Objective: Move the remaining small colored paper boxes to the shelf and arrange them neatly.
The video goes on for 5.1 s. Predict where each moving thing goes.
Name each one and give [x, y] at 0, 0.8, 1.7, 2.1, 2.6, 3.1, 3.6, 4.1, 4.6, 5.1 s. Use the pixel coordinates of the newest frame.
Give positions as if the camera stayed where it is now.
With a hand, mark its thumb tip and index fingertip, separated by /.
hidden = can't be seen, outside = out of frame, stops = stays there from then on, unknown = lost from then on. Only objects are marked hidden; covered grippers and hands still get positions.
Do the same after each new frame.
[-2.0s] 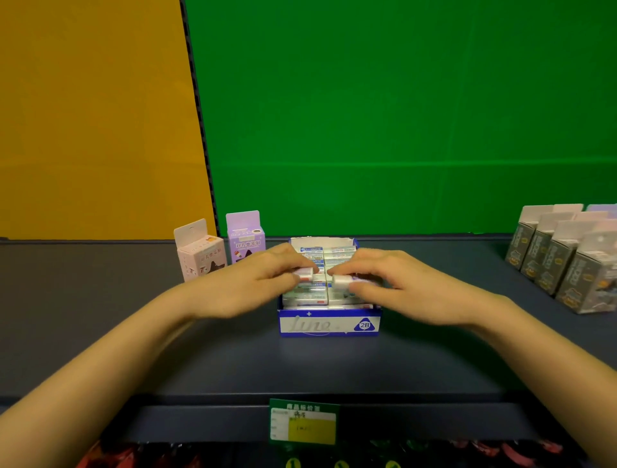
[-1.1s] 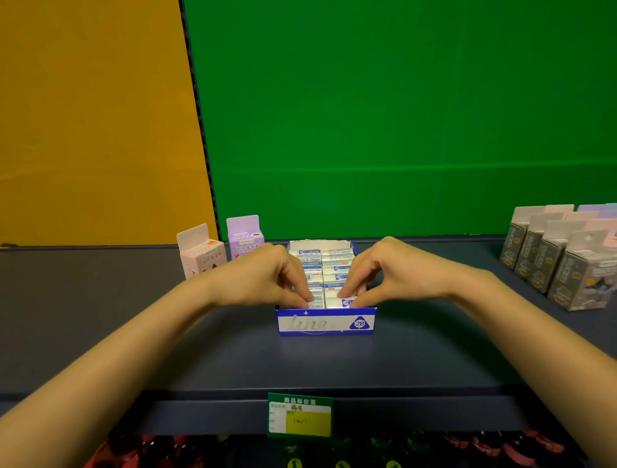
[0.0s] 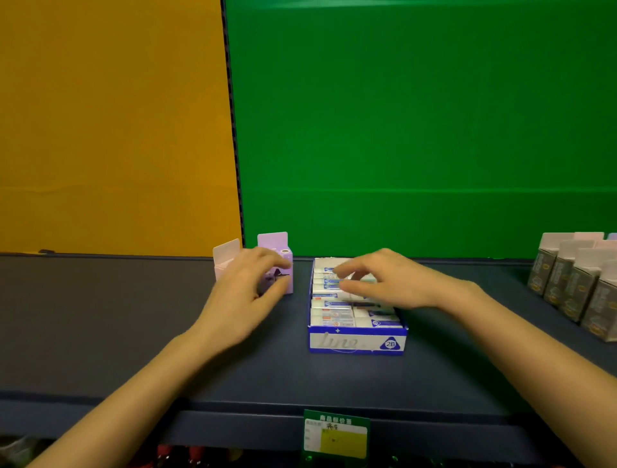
pink star-window paper box: [227, 259] [239, 224] outside outside outside outside outside stops
purple star-window paper box: [276, 263] [298, 222] outside outside outside outside outside stops
left hand: [293, 276]/[292, 262] [251, 237]/[232, 199] outside outside outside outside outside/[605, 229] [578, 247]/[602, 266] [579, 244]/outside outside
right hand: [335, 283]/[329, 280] [298, 226]/[306, 205] outside outside outside outside outside outside outside outside

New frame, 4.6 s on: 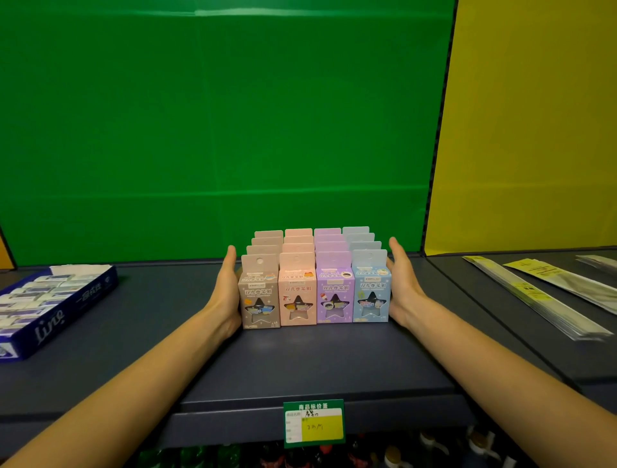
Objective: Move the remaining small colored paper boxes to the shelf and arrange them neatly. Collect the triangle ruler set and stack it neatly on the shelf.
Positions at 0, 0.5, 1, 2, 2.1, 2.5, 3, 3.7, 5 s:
left hand: [237, 243]/[275, 263] [229, 230]/[237, 227] [503, 338]/[477, 333] outside outside outside outside outside outside
right hand: [388, 240]/[360, 256] [450, 262]/[435, 253] outside outside outside outside outside outside outside

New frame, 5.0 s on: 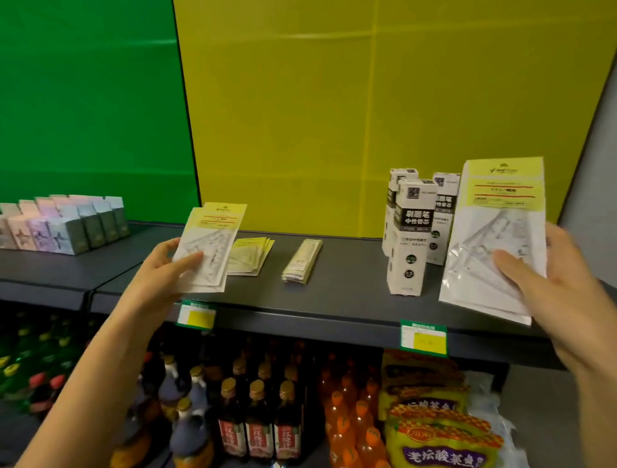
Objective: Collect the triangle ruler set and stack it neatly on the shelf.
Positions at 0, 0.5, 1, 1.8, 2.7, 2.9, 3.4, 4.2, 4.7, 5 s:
bunch of yellow-topped triangle ruler packs: [207, 247] [224, 239] [248, 249] [255, 270] [257, 274] [255, 277] [254, 274] [257, 279] hidden hidden
bunch of yellow-topped triangle ruler packs: [496, 238] [282, 225] [258, 231] [245, 250] [250, 250] [247, 250] stops
left hand: [203, 253]/[195, 241] [203, 243]/[208, 233] [231, 246]/[226, 237] [228, 237]/[230, 239] [237, 230]/[237, 232] [237, 231]/[248, 238] [234, 241]/[240, 238] [235, 236]/[244, 241] [251, 218]/[256, 217] [322, 234]/[325, 234]
right hand: [488, 244]/[509, 208] [282, 227]/[298, 200] [261, 236]/[263, 224] [253, 237]/[271, 237] [257, 222]/[269, 232] [259, 223]/[266, 236] [258, 232]/[265, 241] [263, 225]/[270, 238] [316, 230]/[315, 219] [396, 245]/[441, 217]

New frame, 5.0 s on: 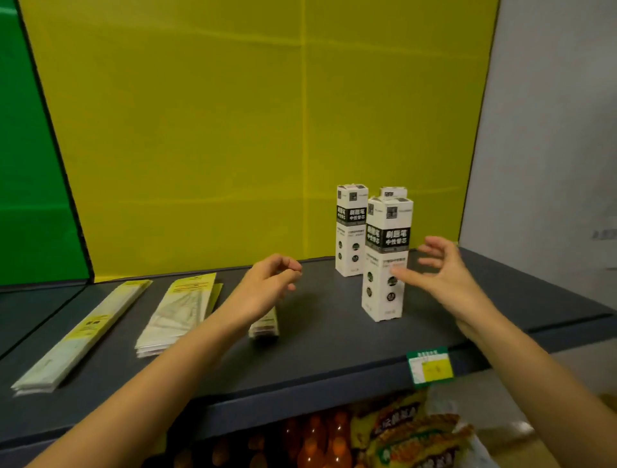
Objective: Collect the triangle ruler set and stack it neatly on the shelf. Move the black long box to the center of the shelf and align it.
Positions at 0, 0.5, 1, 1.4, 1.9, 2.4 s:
tall black-and-white pen refill box: [387, 259] [420, 247] [431, 232] [415, 229] [425, 240] [436, 250]
tall black-and-white pen refill box: [351, 230] [351, 230] [352, 228] [366, 229] [375, 241] [383, 252]
tall black-and-white pen refill box: [392, 193] [392, 193] [392, 193] [408, 224] [430, 235] [451, 246]
left hand: [298, 269]/[304, 268] [351, 244]/[328, 232] [362, 250]/[344, 233] [376, 252]/[367, 237] [385, 270]/[383, 251] [391, 284]/[389, 259]
right hand: [388, 269]/[418, 232] [400, 264]/[407, 240] [429, 245]/[429, 223] [414, 244]/[413, 220] [424, 260]/[416, 231] [436, 272]/[427, 238]

